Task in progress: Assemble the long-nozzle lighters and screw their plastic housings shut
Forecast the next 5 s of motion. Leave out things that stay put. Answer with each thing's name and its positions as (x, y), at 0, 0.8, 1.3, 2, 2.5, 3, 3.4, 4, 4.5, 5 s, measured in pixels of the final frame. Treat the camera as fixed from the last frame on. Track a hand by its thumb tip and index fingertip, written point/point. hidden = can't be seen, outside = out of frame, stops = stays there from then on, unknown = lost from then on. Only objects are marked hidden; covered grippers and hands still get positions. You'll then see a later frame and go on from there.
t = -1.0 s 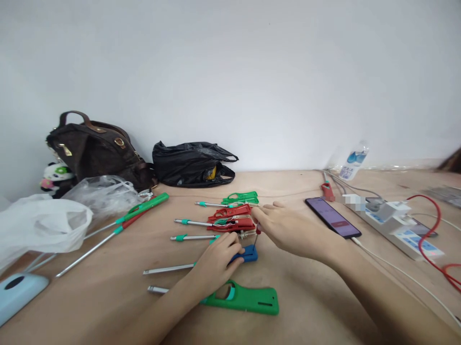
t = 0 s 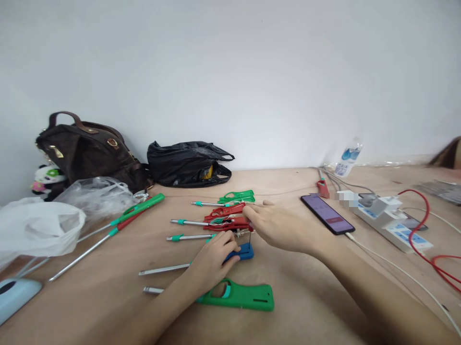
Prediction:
small purple-handled screwdriver: (251, 231) (250, 231) (254, 231) (255, 232) (279, 208) (271, 208) stops
blue long-nozzle lighter: (234, 254) (234, 253) (234, 253) (233, 252) (231, 254) (234, 253) (241, 262) (240, 266) (241, 268) (229, 267)
green long-nozzle lighter: (232, 295) (232, 295) (232, 295) (232, 295) (231, 294) (231, 274) (233, 284) (233, 289) stops
red lighter housing half, hollow side up: (227, 212) (227, 212) (227, 212) (227, 212) (227, 212) (227, 212) (227, 211) (228, 213) (230, 242) (235, 246)
left hand: (236, 256)/(238, 257) (236, 255)/(239, 257) (237, 255)/(239, 258) (236, 255)/(239, 258) (257, 334)/(247, 254) (249, 292)/(249, 249) (252, 312)/(255, 263) (249, 312)/(257, 268) (249, 311)/(258, 266) (245, 271)/(248, 253)
right hand: (258, 220)/(251, 224) (255, 218)/(251, 224) (264, 218)/(262, 222) (259, 220)/(267, 225) (283, 211)/(286, 216) (251, 220)/(250, 221) (246, 221)/(245, 224) (253, 210)/(253, 214) (256, 245)/(256, 250) (258, 229)/(254, 234)

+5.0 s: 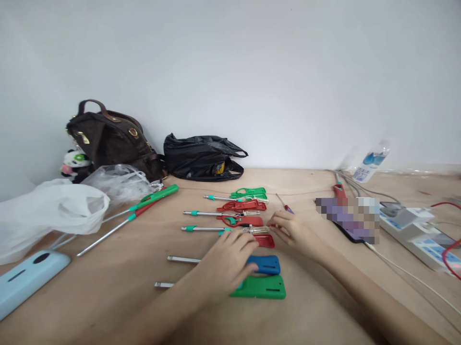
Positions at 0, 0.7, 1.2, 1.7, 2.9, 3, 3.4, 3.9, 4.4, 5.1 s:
red lighter housing half, hollow side up: (256, 241) (256, 241) (256, 241) (256, 241) (256, 241) (256, 241) (256, 241) (256, 241) (256, 241) (246, 237)
metal lighter nozzle with ignition assembly: (212, 229) (215, 229) (217, 227) (219, 222) (219, 233) (219, 233) (221, 228) (219, 231) (221, 232) (223, 239)
left hand: (258, 267)/(261, 249) (211, 228)/(213, 231) (214, 227)/(219, 230) (215, 220)/(219, 226) (223, 232)/(224, 237) (221, 231)/(221, 238) (220, 227)/(226, 231) (219, 228)/(224, 233) (223, 233)/(224, 235) (220, 237)/(220, 241)
right hand: (272, 227)/(266, 231) (259, 226)/(256, 228) (266, 230)/(256, 229) (262, 225)/(257, 229) (261, 233)/(259, 235) (262, 233)/(259, 235) (264, 229)/(259, 230) (263, 230)/(258, 230) (263, 235)/(258, 236) (265, 238)/(258, 240)

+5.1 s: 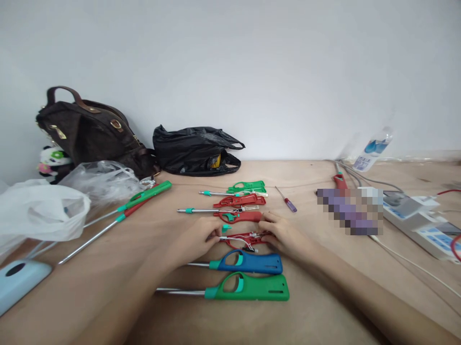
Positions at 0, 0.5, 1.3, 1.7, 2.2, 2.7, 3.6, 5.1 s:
metal lighter nozzle with ignition assembly: (220, 239) (219, 240) (209, 242) (215, 240) (209, 242) (205, 242) stops
small teal lighter trigger: (225, 228) (225, 228) (225, 228) (225, 227) (231, 227) (242, 244) (241, 241) (243, 240)
left hand: (217, 236)/(217, 241) (217, 233)/(215, 245) (212, 240)/(220, 244) (217, 223)/(223, 227) (227, 227)/(232, 228) (241, 244)/(241, 246) (239, 243)/(247, 242) (242, 245)/(247, 241)
right hand: (265, 235)/(258, 237) (264, 235)/(256, 236) (260, 249)/(258, 249) (259, 245)/(257, 247) (259, 240)/(258, 242) (259, 238)/(259, 242) (260, 237)/(259, 240) (260, 236)/(259, 238)

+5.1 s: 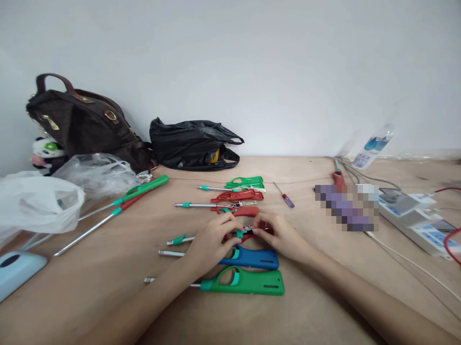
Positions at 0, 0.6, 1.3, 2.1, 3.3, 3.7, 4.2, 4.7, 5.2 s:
left hand: (238, 239)/(243, 236) (237, 236)/(243, 236) (237, 236)/(243, 234) (239, 235)/(243, 234) (239, 237)/(242, 234) (239, 238)/(241, 235) (239, 238)/(240, 236) (239, 235)/(241, 237) (232, 237)/(238, 245)

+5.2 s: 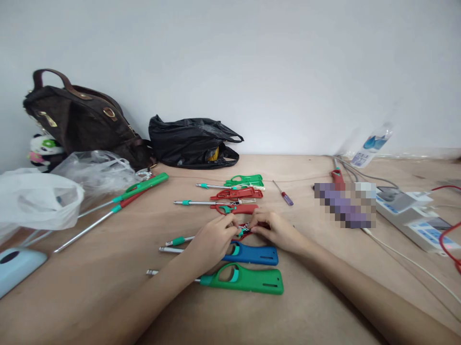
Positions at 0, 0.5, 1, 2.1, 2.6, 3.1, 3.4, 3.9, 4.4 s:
metal lighter nozzle with ignition assembly: (200, 237) (199, 237) (199, 237) (196, 237) (203, 225) (201, 226) (201, 229) (200, 234) (199, 234)
left hand: (231, 234)/(237, 242) (235, 235)/(239, 240) (235, 233)/(238, 239) (231, 239)/(237, 243) (233, 238)/(237, 244) (228, 224)/(238, 231) (225, 220)/(235, 223) (224, 227)/(230, 234) (223, 227)/(230, 233)

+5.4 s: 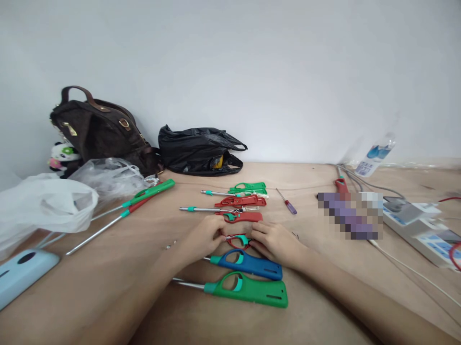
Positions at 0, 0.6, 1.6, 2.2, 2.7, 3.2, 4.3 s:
red lighter housing cover: (243, 217) (241, 216) (246, 209) (262, 228) (264, 225) (266, 223) (260, 222)
left hand: (223, 236)/(224, 240) (222, 235)/(225, 240) (222, 234)/(223, 240) (223, 235)/(225, 239) (229, 236)/(237, 241) (226, 236)/(237, 239) (229, 236)/(240, 237)
right hand: (249, 243)/(247, 243) (258, 219)/(253, 222) (261, 216)/(258, 212) (290, 234)/(278, 226) (287, 232)/(278, 224) (283, 229)/(278, 226) (259, 244)/(258, 246)

